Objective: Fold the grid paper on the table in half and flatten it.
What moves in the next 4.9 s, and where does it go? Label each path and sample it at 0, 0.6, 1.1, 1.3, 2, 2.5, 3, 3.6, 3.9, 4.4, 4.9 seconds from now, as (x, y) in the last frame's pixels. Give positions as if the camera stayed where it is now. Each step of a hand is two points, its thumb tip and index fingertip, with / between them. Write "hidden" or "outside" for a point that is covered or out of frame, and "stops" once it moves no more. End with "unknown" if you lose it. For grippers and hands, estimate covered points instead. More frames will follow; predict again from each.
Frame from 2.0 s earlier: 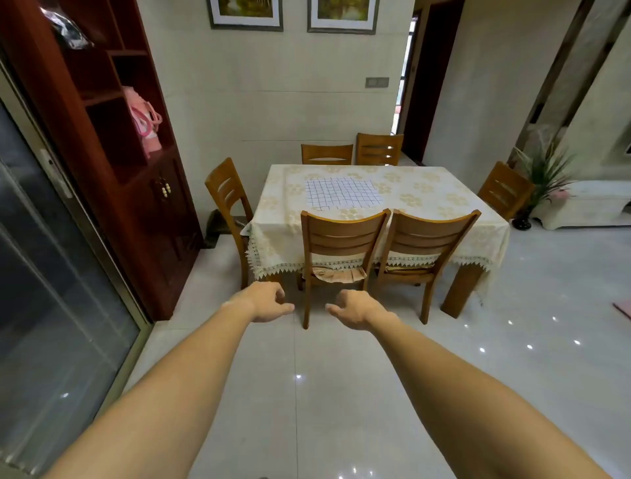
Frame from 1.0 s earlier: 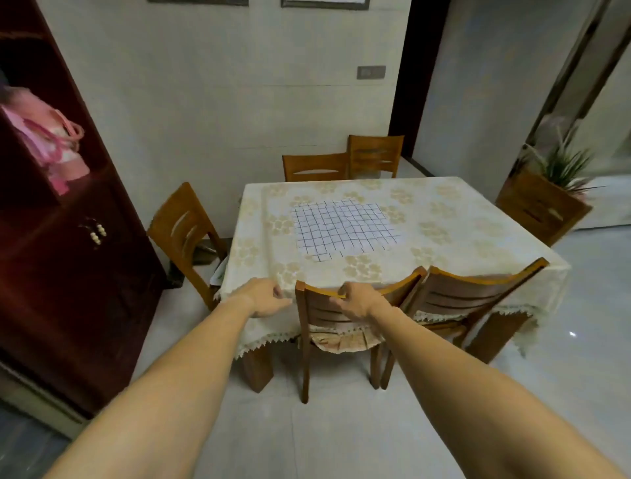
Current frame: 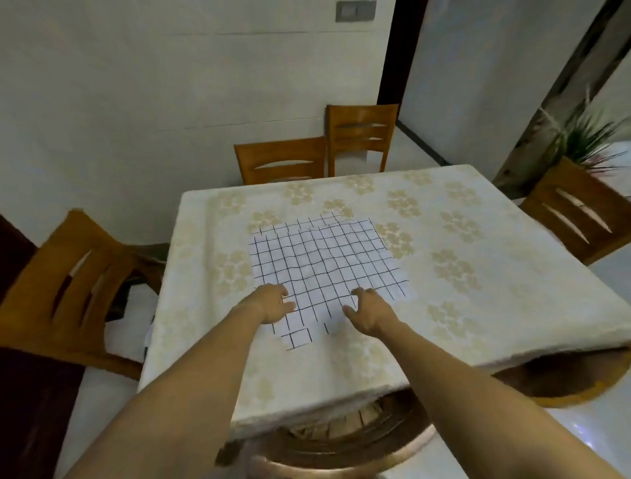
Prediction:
white grid paper: (323, 272) (323, 272) (323, 272) (323, 272) (323, 272) (323, 273) (324, 254) (317, 241) (305, 246) (309, 268) (303, 258)
left hand: (295, 302)/(286, 292) (307, 266)/(307, 252) (316, 260)/(324, 255) (321, 256)/(322, 258) (318, 250)/(320, 250) (316, 230)/(306, 230) (318, 216)/(311, 216) (317, 207)/(319, 193) (309, 187)/(310, 186) (310, 220)/(310, 216) (304, 232)/(300, 233)
right hand: (343, 305)/(354, 292) (326, 273)/(339, 257) (326, 273)/(336, 265) (328, 273)/(335, 271) (321, 275)/(340, 266) (322, 273)/(340, 263) (319, 258)/(337, 248) (324, 229)/(323, 232) (319, 223)/(322, 225) (315, 227)/(316, 236) (315, 234)/(322, 242)

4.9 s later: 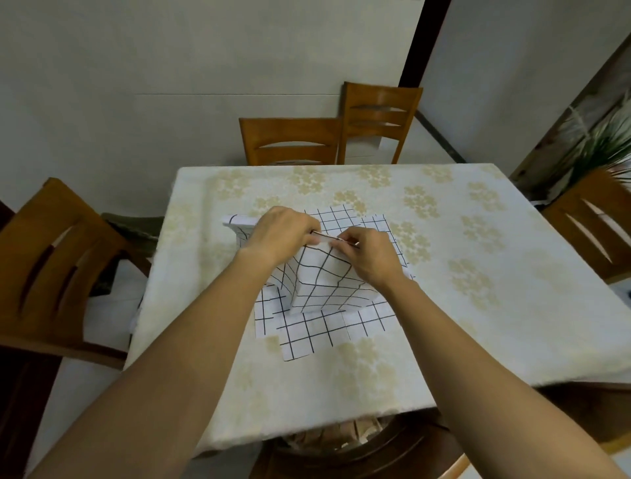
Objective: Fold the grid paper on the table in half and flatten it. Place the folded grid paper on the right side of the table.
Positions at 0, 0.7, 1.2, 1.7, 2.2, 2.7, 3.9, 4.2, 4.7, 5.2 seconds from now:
white grid paper: (317, 269) (328, 271) (321, 286) (322, 282) (314, 281) (304, 280) (319, 265) (315, 265) (345, 282) (463, 316)
left hand: (320, 236)/(315, 236) (300, 236)/(300, 239) (311, 234)/(313, 233) (319, 243)/(314, 236) (299, 225)/(297, 233) (310, 221)/(297, 200) (309, 263)/(307, 261) (287, 249)/(287, 254) (309, 240)/(310, 256) (439, 278)/(417, 272)
right hand: (332, 240)/(340, 249) (375, 233)/(374, 234) (323, 250)/(329, 245) (331, 248)/(332, 255) (333, 268)/(336, 272) (326, 260)/(325, 260) (338, 236)/(338, 235) (342, 256)/(340, 257) (382, 246)/(388, 272) (510, 292)/(496, 298)

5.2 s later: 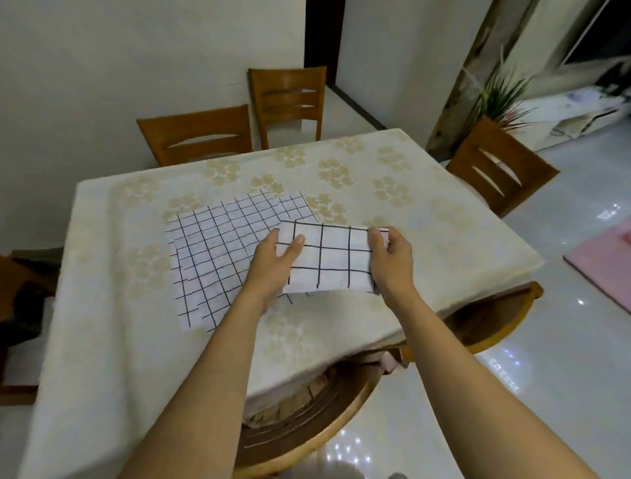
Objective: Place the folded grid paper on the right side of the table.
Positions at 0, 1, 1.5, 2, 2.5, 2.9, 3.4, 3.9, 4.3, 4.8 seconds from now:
white grid paper: (330, 257) (522, 222) (530, 186) (507, 171) (472, 167) (459, 174) (442, 176) (430, 185) (431, 180) (428, 185)
left hand: (306, 229)/(297, 230) (507, 209)/(502, 207) (524, 170)/(519, 171) (510, 169)/(500, 171) (476, 165)/(470, 168) (473, 172)/(464, 178) (459, 178)/(451, 176) (446, 184)/(438, 190) (443, 177)/(433, 178) (438, 176)/(426, 185)
right hand: (374, 229)/(367, 237) (561, 205)/(559, 198) (563, 172)/(557, 168) (532, 146)/(517, 154) (483, 147)/(481, 155) (459, 155)/(453, 160) (436, 157)/(425, 157) (423, 165)/(418, 169) (433, 170)/(424, 170) (433, 177)/(418, 175)

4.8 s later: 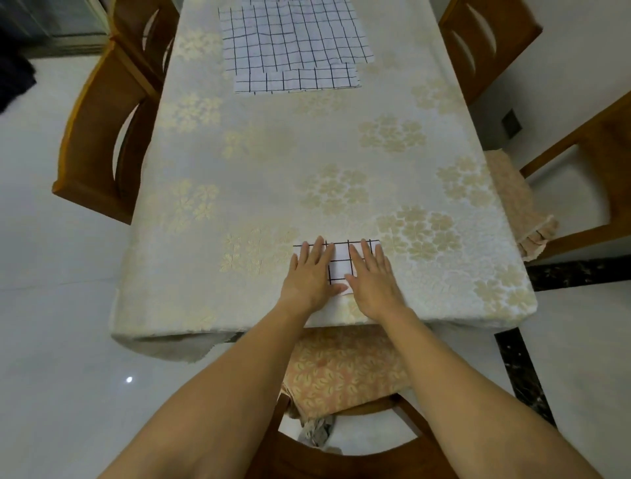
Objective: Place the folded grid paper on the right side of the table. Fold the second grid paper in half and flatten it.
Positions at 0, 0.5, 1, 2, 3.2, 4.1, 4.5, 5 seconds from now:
left hand: (345, 279)/(327, 240) (211, 256)/(200, 224) outside outside outside (275, 14)/(293, 6) (282, 29)/(300, 22) (285, 27)/(302, 22)
right hand: (347, 272)/(355, 243) (257, 252)/(270, 221) (7, 254)/(44, 221) (58, 56)/(83, 39) outside (273, 26)/(295, 36) (283, 27)/(304, 41) (290, 37)/(309, 49)

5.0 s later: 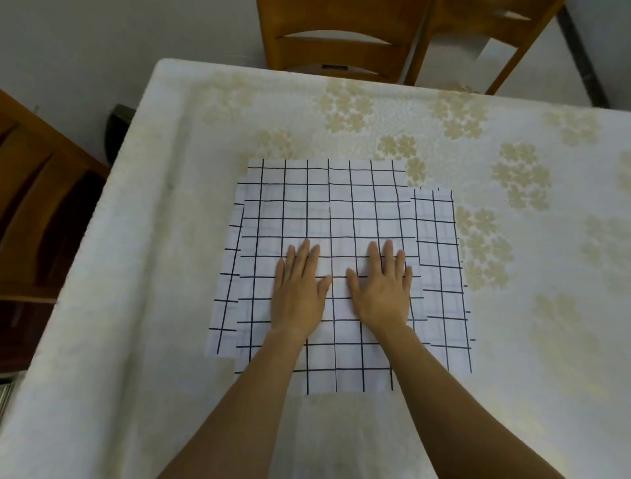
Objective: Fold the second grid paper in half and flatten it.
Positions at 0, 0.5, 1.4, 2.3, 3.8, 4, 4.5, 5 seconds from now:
white grid paper: (330, 265) (332, 271) (337, 276) (331, 334) (265, 360) (260, 356) (237, 353) (272, 329)
left hand: (328, 274)/(315, 244) (274, 258)/(249, 238) (236, 254)/(226, 234) (174, 282)/(177, 292) (185, 294)/(184, 293) (180, 296)/(174, 300) (144, 272)/(75, 330) (198, 295)/(152, 244)
right hand: (351, 269)/(377, 244) (394, 245)/(412, 239) (452, 241)/(455, 231) (522, 285)/(528, 272) (321, 339)/(333, 355) (316, 340)/(332, 346) (322, 329)/(329, 342) (326, 326)/(333, 343)

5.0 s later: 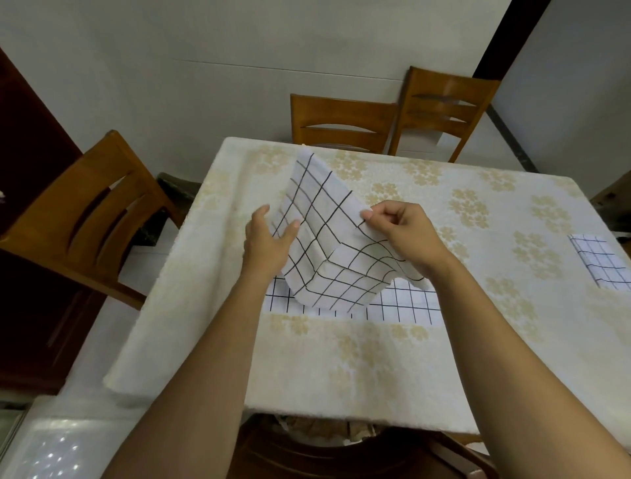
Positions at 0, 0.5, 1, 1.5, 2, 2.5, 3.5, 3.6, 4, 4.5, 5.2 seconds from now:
white grid paper: (330, 242) (352, 258) (336, 246) (332, 242) (333, 234) (347, 245) (335, 263) (335, 262) (341, 257) (335, 249) (373, 263)
left hand: (298, 220)/(268, 205) (303, 229)/(282, 216) (294, 218)/(289, 197) (290, 219)/(283, 194) (295, 222)/(290, 209) (328, 248)/(325, 223) (328, 223)/(331, 238) (329, 228)/(333, 229) (332, 225)/(332, 225) (302, 211)/(299, 219) (345, 232)/(340, 238)
right hand: (363, 212)/(365, 225) (401, 205)/(395, 222) (404, 211)/(391, 221) (397, 211)/(384, 221) (396, 208)/(389, 213) (379, 198)/(383, 203) (337, 235)/(340, 229) (338, 234)/(341, 231) (340, 233)/(345, 235) (365, 229)/(367, 233) (415, 239)/(420, 244)

